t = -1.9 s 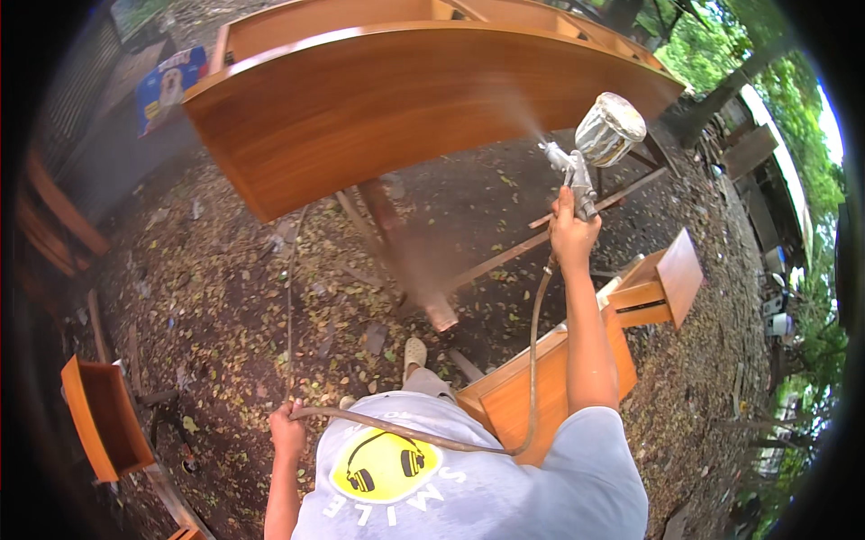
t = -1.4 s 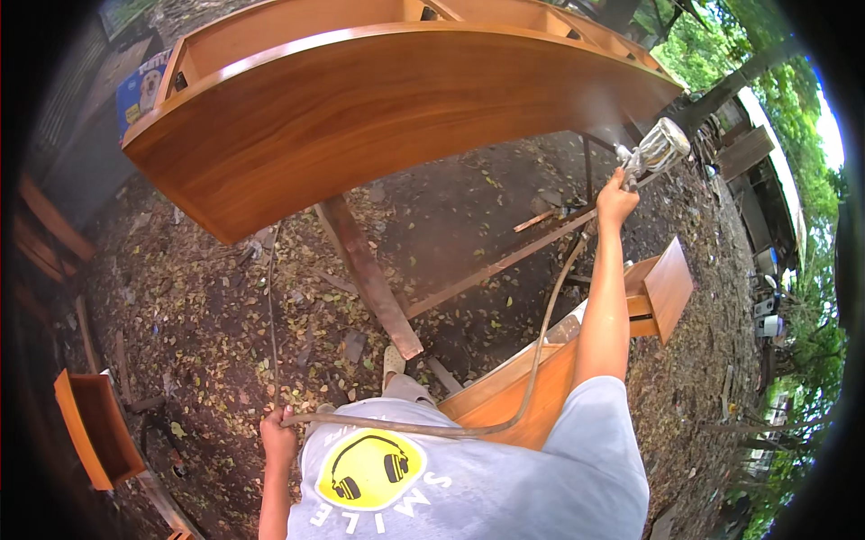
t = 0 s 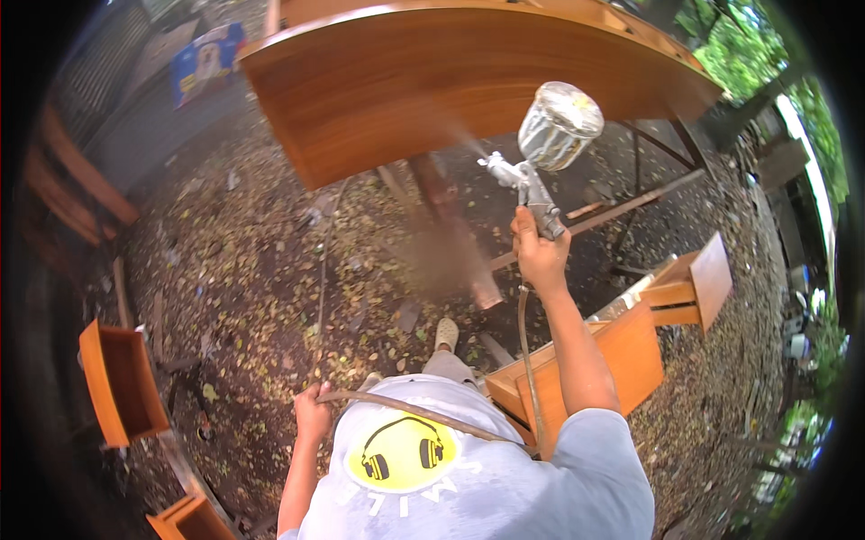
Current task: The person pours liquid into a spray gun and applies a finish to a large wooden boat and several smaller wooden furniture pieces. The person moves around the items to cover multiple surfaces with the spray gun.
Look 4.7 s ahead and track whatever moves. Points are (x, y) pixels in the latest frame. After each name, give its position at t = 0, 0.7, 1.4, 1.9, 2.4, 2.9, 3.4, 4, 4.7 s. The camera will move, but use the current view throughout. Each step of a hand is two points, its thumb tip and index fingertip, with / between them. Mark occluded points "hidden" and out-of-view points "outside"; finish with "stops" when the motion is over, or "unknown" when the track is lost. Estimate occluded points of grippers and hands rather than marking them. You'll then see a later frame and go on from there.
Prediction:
metal spray gun with paint cup: (538, 169) (685, 152) (590, 178) (454, 203) (651, 160) (675, 156) (531, 199) (524, 186) (669, 164)
long brown air hose: (412, 408) (479, 379) (419, 400) (405, 410) (454, 394) (467, 380) (412, 394) (425, 394) (481, 372)
left hand: (326, 383)/(325, 398) (363, 347)/(360, 364) (335, 370)/(332, 385) (326, 389)/(324, 404) (351, 353)/(350, 368) (361, 351)/(358, 367) (335, 374)/(332, 389) (336, 374)/(334, 389) (369, 340)/(365, 358)
right hand: (520, 208)/(518, 221) (666, 153)/(665, 159) (570, 212)/(564, 232) (454, 251)/(455, 252) (630, 175)/(625, 186) (657, 160)/(659, 168) (517, 244)/(513, 257) (510, 231)/(510, 225) (652, 165)/(653, 171)

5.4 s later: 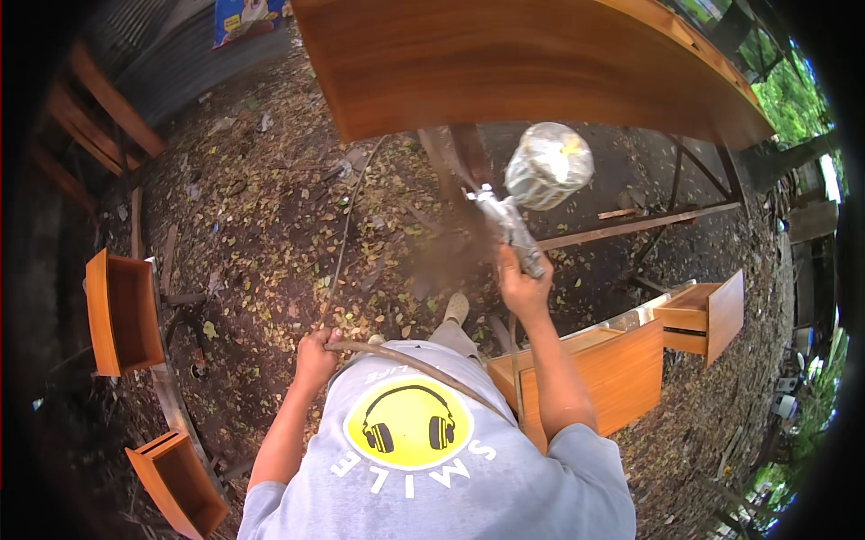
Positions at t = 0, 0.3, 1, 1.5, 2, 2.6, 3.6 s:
metal spray gun with paint cup: (516, 200) (463, 202) (687, 186) (636, 192) (442, 216) (644, 183) (505, 205)
long brown air hose: (416, 364) (414, 369) (482, 356) (462, 357) (397, 371) (419, 355) (360, 342)
left hand: (339, 329)/(335, 342) (333, 337)/(328, 351) (375, 305)/(368, 322) (364, 314)/(356, 330) (310, 337)/(309, 347) (293, 297)/(302, 306) (223, 298)/(231, 313)
right hand: (503, 248)/(502, 242) (457, 249)/(460, 237) (664, 191)/(667, 196) (612, 212)/(611, 214) (436, 263)/(441, 252) (619, 200)/(621, 201) (492, 250)/(495, 241)

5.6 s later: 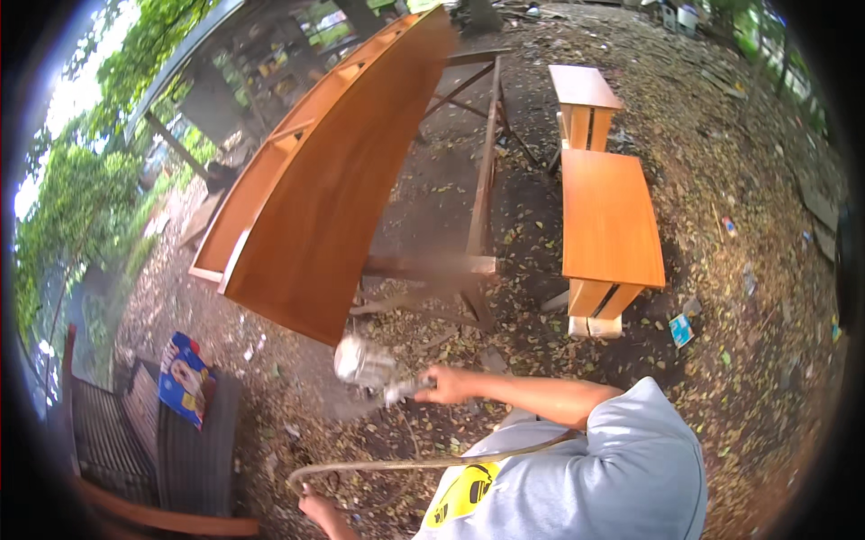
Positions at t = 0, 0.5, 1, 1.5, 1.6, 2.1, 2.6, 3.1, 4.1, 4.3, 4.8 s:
metal spray gun with paint cup: (381, 379) (435, 459) (436, 503) (309, 484) (299, 477) (248, 425) (187, 380) (179, 409) (195, 392) (202, 437) (202, 384)
long brown air hose: (412, 463) (484, 490) (485, 527) outside outside (254, 498) (227, 438) (220, 439) (214, 431) stops
left hand: (303, 489)/(314, 495) (404, 507)/(410, 513) (414, 531)/outside outside outside (209, 465)/(211, 479) (211, 390)/(207, 398) (217, 388)/(216, 392) (209, 384)/(209, 388) stops
right hand: (415, 400)/(412, 386) (471, 478)/(458, 462) (467, 518)/(459, 506) (331, 507)/(326, 493) (321, 502)/(317, 487) (260, 451)/(257, 436) (189, 404)/(189, 389) (191, 422)/(197, 425) (199, 409)/(205, 413) (213, 437)/(220, 438) (201, 405)/(208, 406)

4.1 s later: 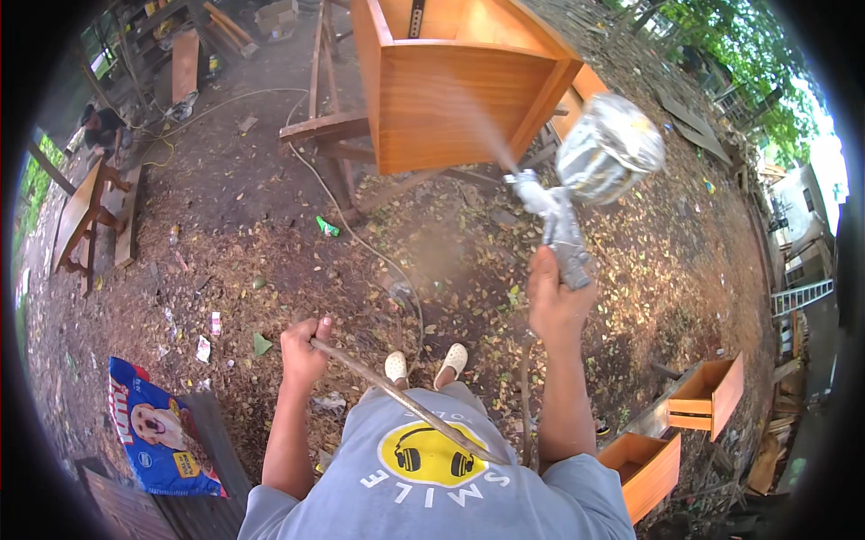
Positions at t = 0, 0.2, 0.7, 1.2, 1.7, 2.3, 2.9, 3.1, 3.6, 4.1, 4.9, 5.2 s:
metal spray gun with paint cup: (565, 193) (642, 225) (505, 209) (621, 241) (500, 216) (534, 226) (595, 242) (536, 231) (539, 218) (498, 232) (488, 235) (481, 229)
left hand: (329, 318)/(318, 337) (332, 317)/(321, 337) (324, 320)/(315, 341) (335, 320)/(323, 340) (324, 327)/(313, 349) (332, 320)/(323, 338) (325, 319)/(319, 338) (326, 312)/(317, 332) (323, 317)/(314, 336) (334, 324)/(321, 344) (323, 339)/(313, 360) (317, 342)/(306, 362)
right hand: (544, 250)/(539, 258) (598, 260)/(596, 259) (497, 272)/(495, 270) (575, 270)/(584, 266) (490, 275)/(496, 270) (511, 274)/(515, 270) (556, 265)/(561, 263) (512, 270)/(522, 258) (516, 259)/(519, 261) (483, 285)/(488, 276) (472, 281)/(477, 276) (467, 268)/(475, 262)

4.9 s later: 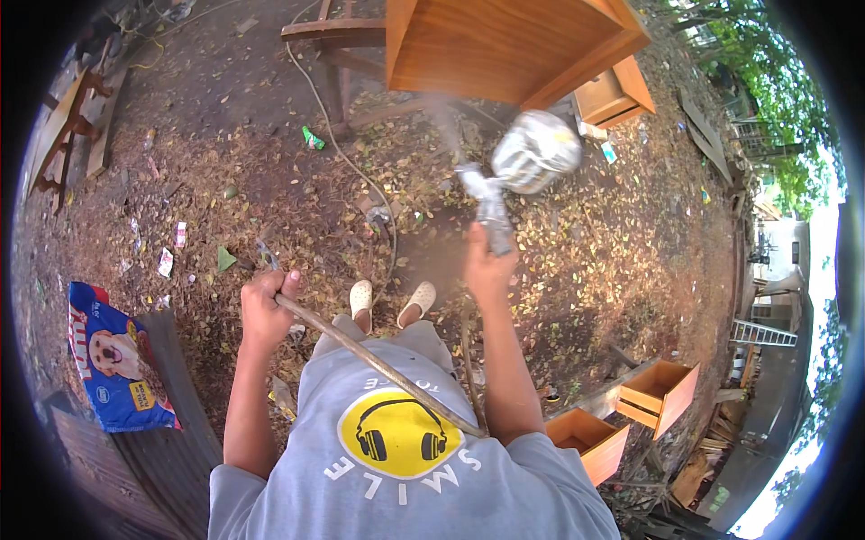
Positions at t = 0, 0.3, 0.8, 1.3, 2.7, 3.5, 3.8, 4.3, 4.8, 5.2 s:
metal spray gun with paint cup: (503, 182) (496, 173) (541, 184) (515, 165) (734, 0) hidden hidden hidden hidden hidden
long brown air hose: (376, 363) (370, 364) (364, 363) (375, 362) (296, 330) (246, 355) (178, 345) (116, 192) (99, 85) (134, 22)
left hand: (296, 272)/(281, 295) (288, 274)/(273, 296) (278, 281)/(268, 302) (289, 288)/(275, 314) (144, 201)/(138, 226) (117, 201)/(119, 222) (112, 151)/(106, 175) (176, 22)/(160, 39) outside outside
right hand: (475, 228)/(480, 223) (473, 213)/(480, 208) (507, 212)/(513, 212) (489, 194)/(495, 188) (727, 0)/(730, 25) unknown

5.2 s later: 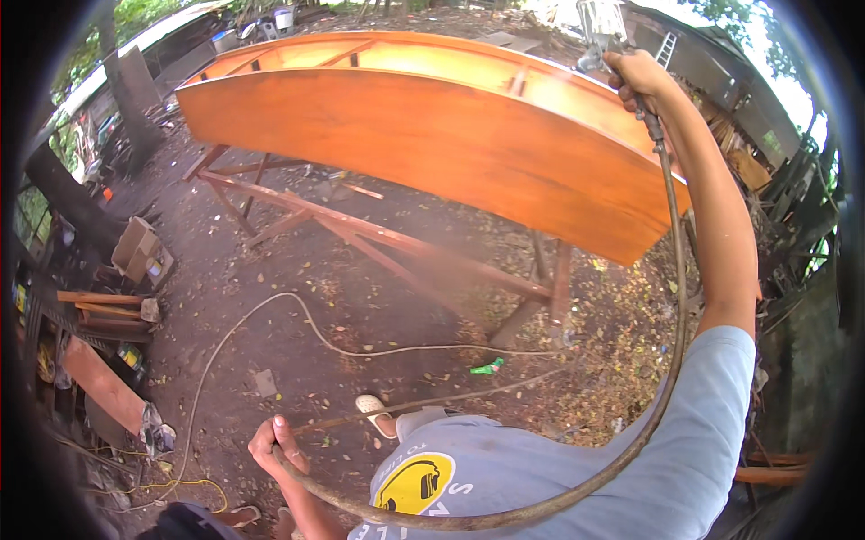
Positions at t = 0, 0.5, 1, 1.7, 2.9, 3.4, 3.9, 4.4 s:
metal spray gun with paint cup: (605, 43) outside (224, 26) (168, 56) (209, 24) (237, 20) (190, 43) (246, 17)
long brown air hose: (541, 510) (334, 430) (165, 315) (140, 242) (156, 171) (165, 168) (144, 202) (158, 216)
left hand: (272, 415)/(282, 439) (148, 334)/(155, 357) (100, 263)/(102, 281) (92, 232)/(93, 244) (131, 165)/(127, 174) (149, 154)/(142, 161) (153, 158)/(146, 164) (168, 171)/(160, 176)
right hand: (603, 51)/(612, 72) (338, 5)/(350, 15) (223, 33)/(226, 40) (168, 58)/(170, 62) (205, 29)/(214, 29) (234, 28)/(243, 28) (183, 47)/(188, 51) (235, 24)/(238, 29)

